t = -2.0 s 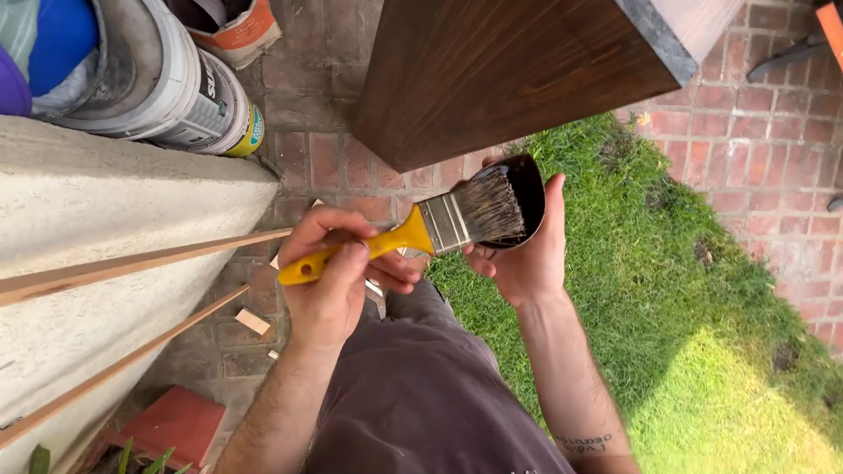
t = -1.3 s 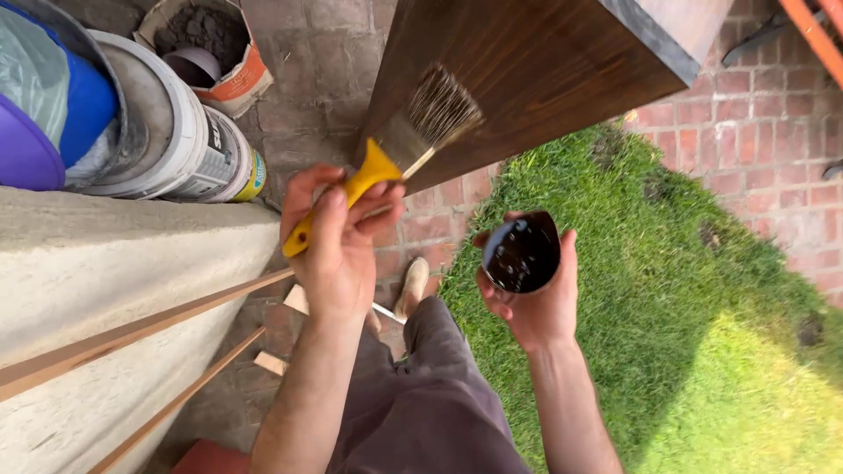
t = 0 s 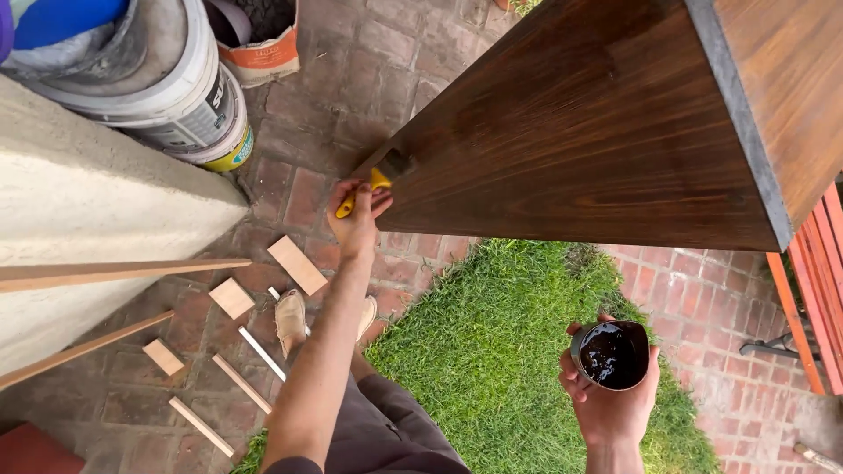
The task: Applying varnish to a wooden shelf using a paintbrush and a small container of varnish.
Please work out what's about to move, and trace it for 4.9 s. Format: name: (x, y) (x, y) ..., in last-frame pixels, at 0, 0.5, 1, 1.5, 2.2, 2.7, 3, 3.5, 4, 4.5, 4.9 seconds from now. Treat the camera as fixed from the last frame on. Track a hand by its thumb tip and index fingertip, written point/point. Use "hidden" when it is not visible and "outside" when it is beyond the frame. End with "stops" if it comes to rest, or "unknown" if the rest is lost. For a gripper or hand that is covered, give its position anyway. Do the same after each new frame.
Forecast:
yellow-handled paintbrush: (377, 180) (474, 101) (375, 170) (439, 152) (557, 111) (693, 314) (595, 49) (687, 97) (743, 356) (610, 108) (647, 229)
small green varnish container: (611, 354) (602, 353) (579, 355) (564, 356) (631, 407) (682, 429) (686, 432) (699, 437) (707, 430) (700, 423) (691, 411)
left hand: (367, 185)/(367, 185) (429, 120)/(436, 109) (370, 171)/(370, 168) (416, 165)/(422, 159) (524, 130)/(519, 117) (652, 353)/(683, 337) (561, 114)/(561, 83) (638, 140)/(664, 107) (702, 401)/(726, 381) (585, 184)/(591, 165) (600, 255)/(618, 253)
right hand: (652, 340)/(598, 319) (642, 343)/(587, 317) (617, 342)/(570, 321) (599, 346)/(556, 322) (681, 403)/(624, 368) (741, 425)/(676, 388) (745, 427)/(682, 393) (761, 439)/(694, 398) (769, 431)/(701, 389) (759, 423)/(693, 382) (749, 408)/(683, 371)

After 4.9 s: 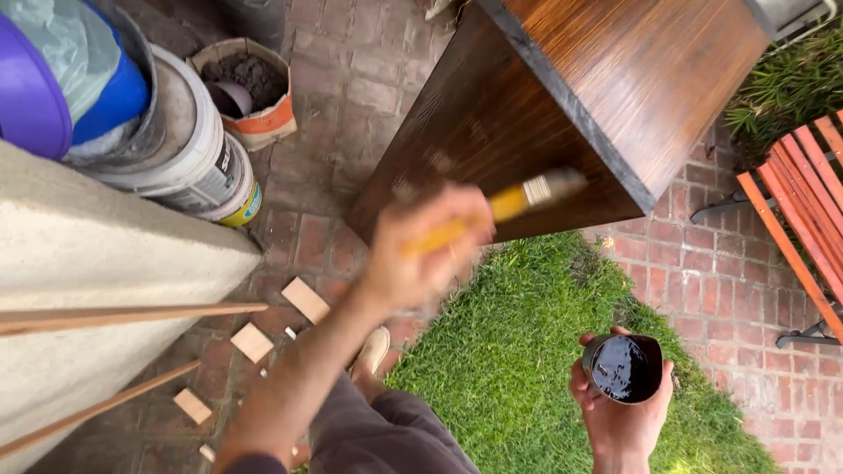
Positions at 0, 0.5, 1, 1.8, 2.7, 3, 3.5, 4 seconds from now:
yellow-handled paintbrush: (503, 205) (473, 213) (347, 117) (423, 215) (374, 181) (385, 194) (316, 151) (343, 186)
small green varnish container: (623, 367) (618, 366) (615, 369) (576, 372) (543, 375) (528, 381) (510, 379) (518, 351)
left hand: (476, 229)/(486, 226) (474, 248)/(472, 235) (356, 159)/(343, 142) (431, 249)/(420, 234) (366, 206)/(370, 193) (394, 224)/(385, 213) (322, 181)/(315, 168) (338, 202)/(339, 193)
right hand: (668, 357)/(613, 334) (658, 358)/(609, 333) (661, 354)/(603, 333) (609, 364)/(564, 341) (575, 363)/(537, 342) (558, 370)/(525, 347) (538, 374)/(508, 351) (546, 343)/(513, 324)

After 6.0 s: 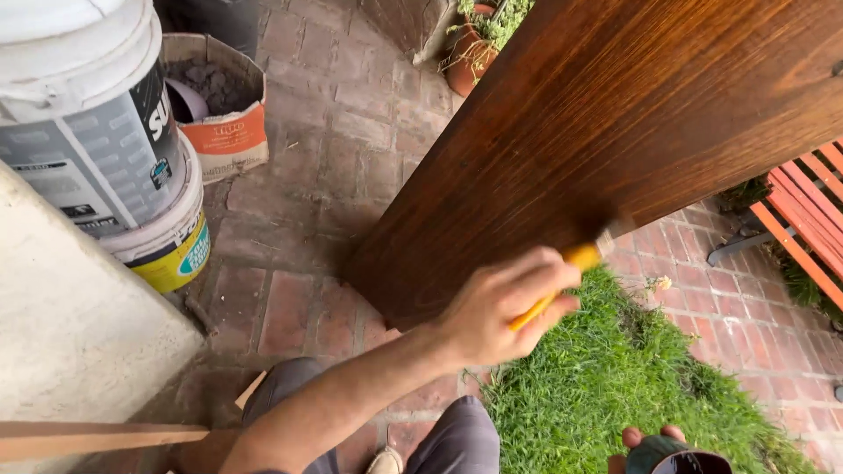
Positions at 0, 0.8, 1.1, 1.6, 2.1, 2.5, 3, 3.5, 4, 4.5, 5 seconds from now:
yellow-handled paintbrush: (577, 261) (564, 15) outside hidden (462, 65) hidden hidden hidden (502, 22) hidden hidden
left hand: (559, 281)/(566, 270) (574, 41)/(567, 54) outside unknown

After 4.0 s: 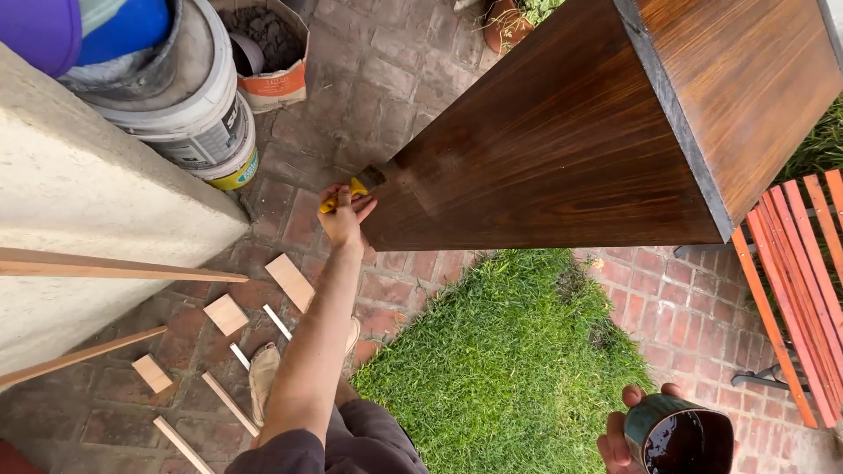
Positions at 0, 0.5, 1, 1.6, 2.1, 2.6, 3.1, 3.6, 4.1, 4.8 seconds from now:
yellow-handled paintbrush: (354, 190) (458, 106) (494, 101) (376, 211) (510, 157) (587, 141) (427, 205) (453, 205) (618, 180) (648, 163)
small green varnish container: (681, 438) (741, 460) (710, 459) (610, 424) outside outside (620, 424) (645, 434) (704, 472) (699, 459)
left hand: (347, 186)/(347, 185) (436, 93)/(441, 95) (436, 127)/(453, 112) (364, 215)/(365, 211) (489, 157)/(492, 155) (530, 172)/(533, 155) (407, 214)/(413, 207) (441, 212)/(444, 207) (561, 211)/(561, 189) (590, 196)/(588, 172)
right hand: (718, 467)/(683, 390) (803, 473)/(758, 406) (747, 448)/(694, 398) (630, 419)/(603, 381) outside/(687, 442) outside/(722, 472) (657, 419)/(611, 383) (688, 428)/(638, 390) outside/(695, 420) (752, 459)/(690, 407)

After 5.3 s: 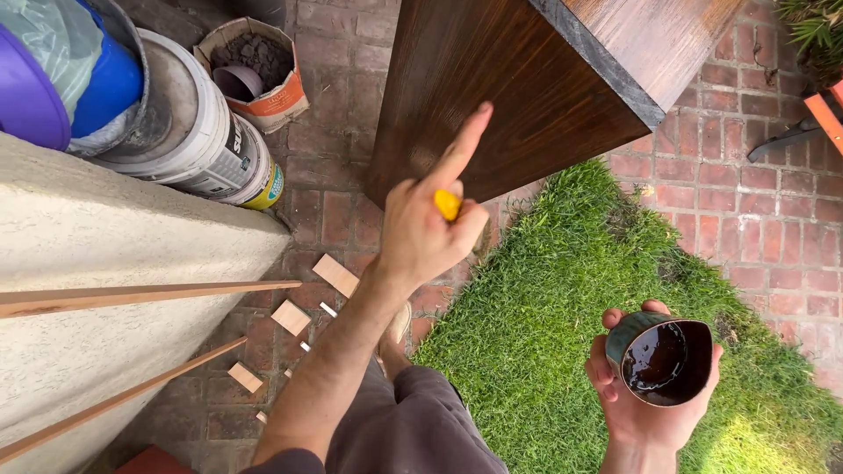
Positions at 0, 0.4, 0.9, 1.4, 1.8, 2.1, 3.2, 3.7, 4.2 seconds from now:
yellow-handled paintbrush: (458, 215) (485, 185) (445, 247) (424, 243) (399, 186) (446, 105) (426, 158) (448, 205) (491, 202)
small green varnish container: (661, 358) (672, 356) (666, 348) (648, 343) (630, 339) (638, 341) (619, 334) (659, 365) (660, 364)
left hand: (465, 206)/(475, 118) (493, 172)/(503, 86) (432, 216)/(431, 209) (408, 234)/(390, 237) (393, 192)/(395, 189) (406, 129)/(419, 122) (414, 167)/(417, 163) (456, 185)/(461, 105) (503, 189)/(523, 141)
right hand: (714, 349)/(648, 311) (724, 346)/(659, 310) (716, 336)/(652, 303) (691, 328)/(634, 299) (675, 327)/(619, 299) (683, 328)/(625, 298) (663, 321)/(608, 292) (709, 354)/(644, 318) (709, 355)/(648, 319)

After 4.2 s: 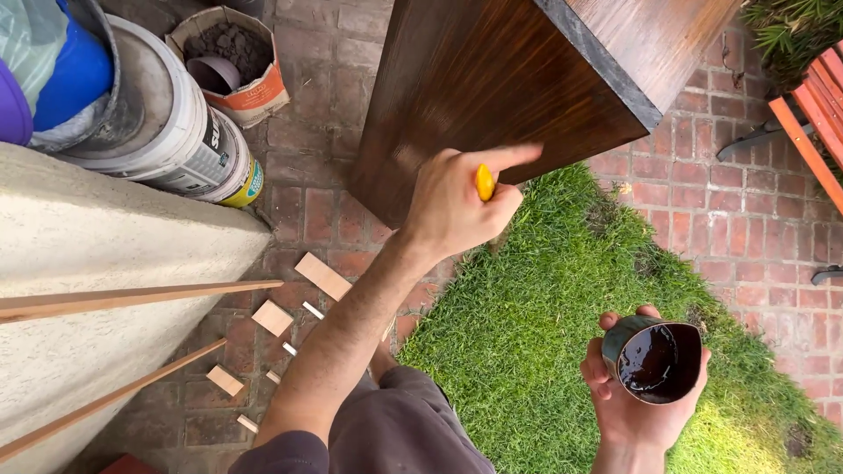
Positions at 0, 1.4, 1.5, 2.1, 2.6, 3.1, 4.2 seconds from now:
yellow-handled paintbrush: (490, 198) (458, 114) (439, 127) (365, 206) (400, 68) (380, 95) outside
small green varnish container: (653, 359) (639, 343) (632, 339) (584, 327) (610, 332) (585, 309) (623, 331)
left hand: (503, 184)/(524, 136) (413, 149)/(421, 129) (402, 157)/(407, 143) (360, 209)/(361, 206) (368, 77)/(385, 63) (347, 118)/(360, 110) outside
right hand: (701, 350)/(642, 315) (684, 330)/(626, 301) (675, 325)/(619, 297) (614, 310)/(571, 289) (649, 312)/(594, 286) (617, 294)/(571, 273) (669, 320)/(610, 284)

